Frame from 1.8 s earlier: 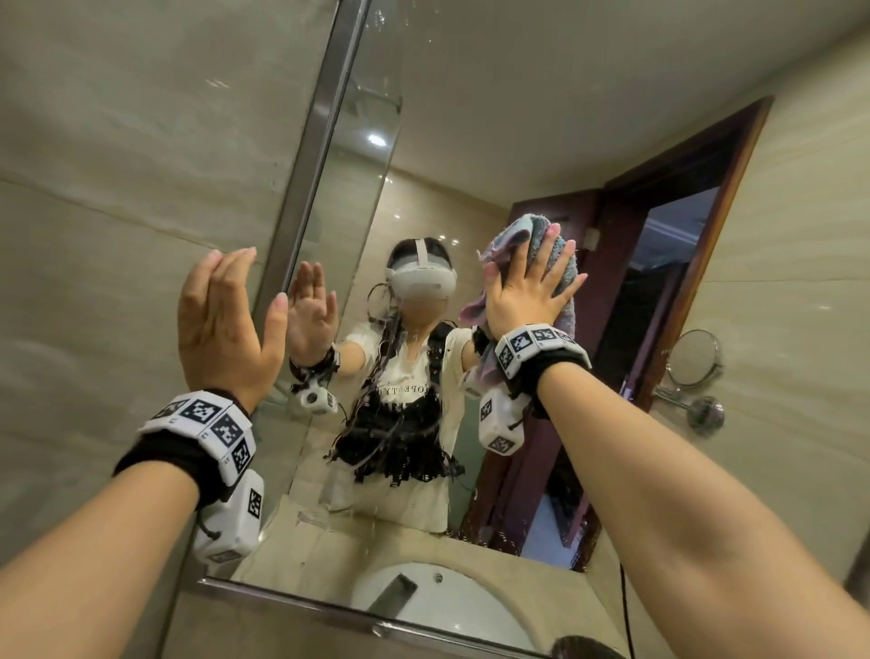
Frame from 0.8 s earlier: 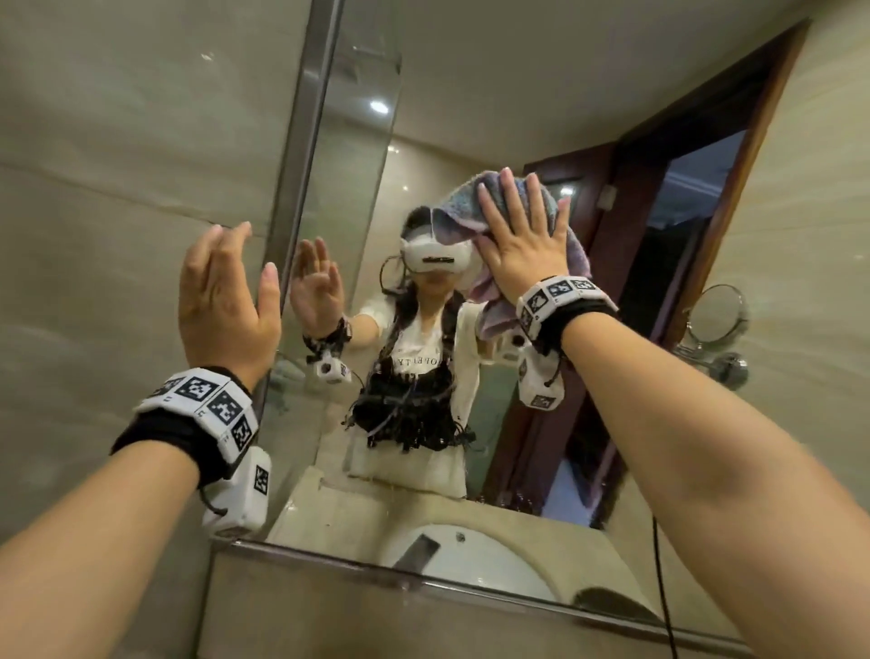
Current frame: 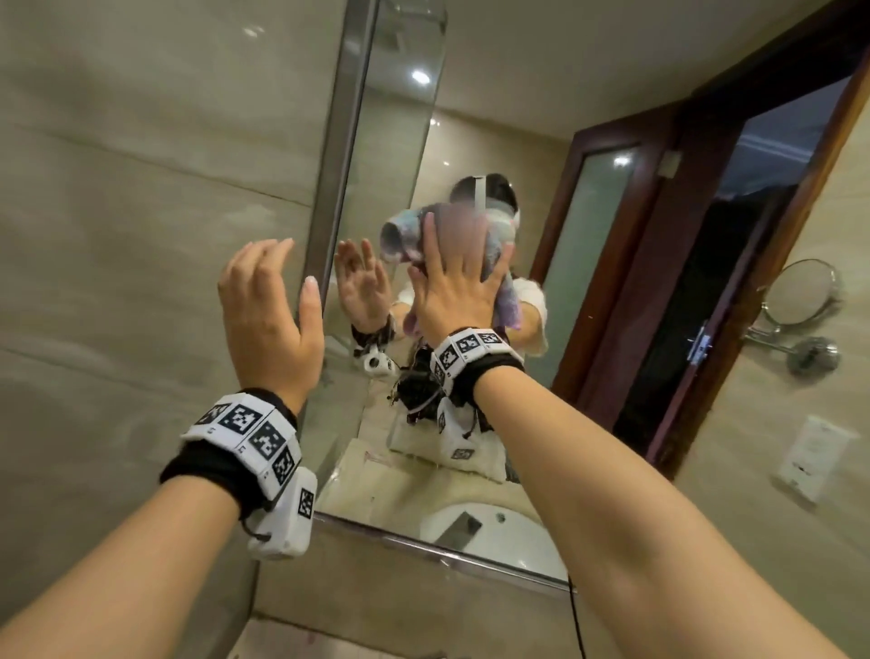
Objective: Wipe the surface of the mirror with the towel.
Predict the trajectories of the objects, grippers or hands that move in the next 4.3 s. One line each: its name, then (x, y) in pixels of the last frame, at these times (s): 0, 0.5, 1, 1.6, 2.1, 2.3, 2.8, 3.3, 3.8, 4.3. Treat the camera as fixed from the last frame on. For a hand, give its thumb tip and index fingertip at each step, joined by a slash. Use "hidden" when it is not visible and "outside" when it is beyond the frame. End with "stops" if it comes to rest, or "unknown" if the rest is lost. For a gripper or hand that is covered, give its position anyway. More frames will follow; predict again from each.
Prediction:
blue and purple towel: (451, 261) (422, 262) (609, 267) (502, 304) (363, 386) (362, 404) (508, 356) (479, 415) (378, 458) (334, 493)
left hand: (302, 274)/(281, 243) (300, 307)/(283, 278) (408, 293)/(390, 262) (312, 281)/(297, 250) (278, 357)/(271, 321) (297, 368)/(285, 330) (306, 385)/(286, 351) (310, 463)/(294, 430) (260, 480)/(249, 447) (257, 485)/(251, 455)
right hand: (417, 266)/(436, 221) (395, 289)/(376, 241) (563, 266)/(574, 215) (468, 302)/(493, 257) (328, 420)/(319, 368) (345, 469)/(314, 397) (472, 369)/(459, 319) (449, 437)/(437, 391) (355, 482)/(335, 447) (315, 524)/(295, 494)

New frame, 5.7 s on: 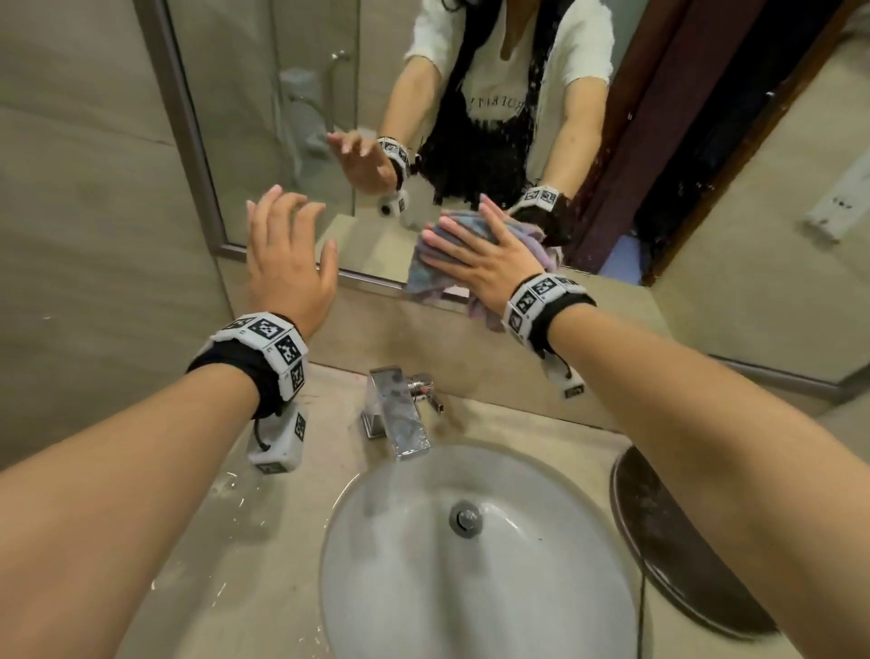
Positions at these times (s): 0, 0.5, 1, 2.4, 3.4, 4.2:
blue and purple towel: (478, 258) (594, 216) (559, 235) (498, 145) (582, 144) (861, 246)
left hand: (324, 239)/(311, 210) (409, 199)/(397, 166) (487, 257)/(502, 205) (535, 173)/(479, 111) (621, 119)/(563, 69) outside
right hand: (450, 302)/(422, 242) (567, 215)/(586, 168) (547, 244)/(544, 193) (682, 197)/(729, 130) (766, 183)/(835, 111) outside

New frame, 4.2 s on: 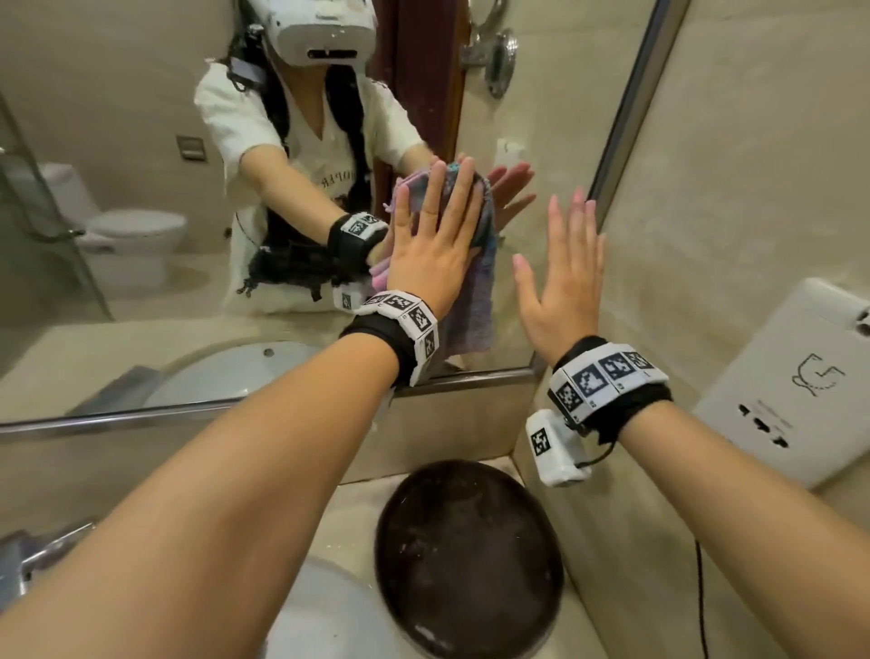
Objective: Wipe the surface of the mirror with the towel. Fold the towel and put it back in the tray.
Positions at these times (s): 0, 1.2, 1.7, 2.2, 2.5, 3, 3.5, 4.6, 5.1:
blue and purple towel: (446, 251) outside (279, 339) (482, 363) (452, 378) (280, 382) (289, 422) outside outside
left hand: (465, 244)/(467, 182) outside (308, 329)/(251, 290) (489, 372)/(517, 335) (470, 388)/(492, 364) (302, 398)/(324, 371) (282, 350)/(273, 324) (491, 573)/(521, 585) outside/(715, 548)
right hand: (518, 253)/(557, 196) (185, 354)/(192, 292) (380, 349)/(392, 295) (537, 373)/(554, 324) (527, 384)/(548, 335) (471, 415)/(488, 353) (327, 485)/(395, 392) (729, 609)/(702, 592) (599, 637)/(537, 595)

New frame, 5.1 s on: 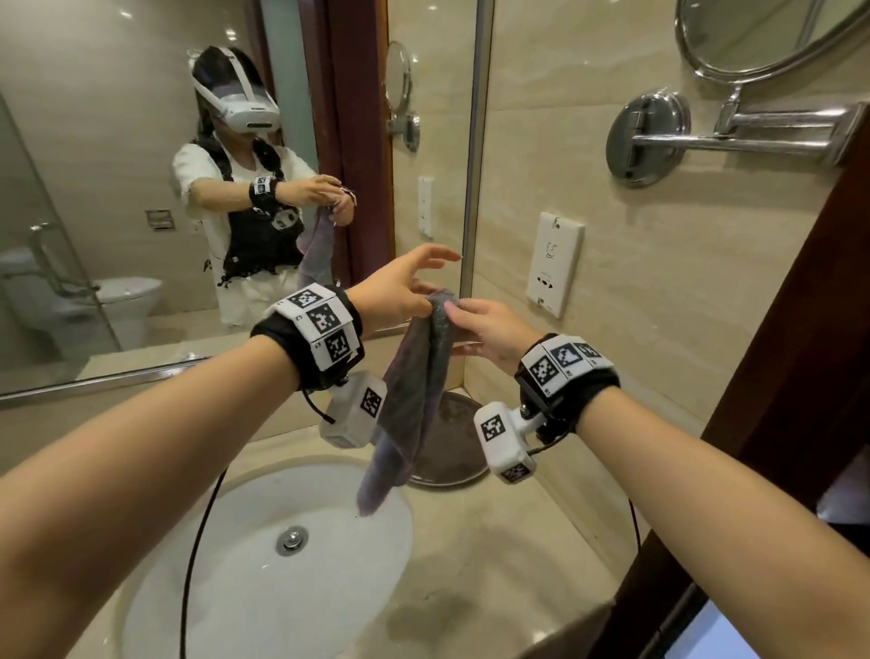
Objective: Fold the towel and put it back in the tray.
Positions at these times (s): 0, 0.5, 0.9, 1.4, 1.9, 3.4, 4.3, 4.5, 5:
blue and purple towel: (413, 394) (456, 363) (448, 400) (458, 432) (473, 436) (472, 540) (489, 549) (453, 535) (432, 530)
left hand: (435, 312)/(461, 260) (428, 343)/(437, 320) (444, 362)/(435, 358) (424, 425)/(418, 411) (427, 421)/(419, 417) (410, 504)/(407, 495) (511, 506)/(518, 504) (477, 495)/(481, 494) (387, 508)/(403, 503)
right hand: (445, 306)/(430, 312) (448, 300)/(453, 291) (473, 322)/(483, 301) (512, 381)/(511, 378) (552, 402)/(543, 397) (525, 510)/(532, 506) (541, 558)/(537, 552) (484, 544)/(489, 528) (402, 551)/(405, 552)

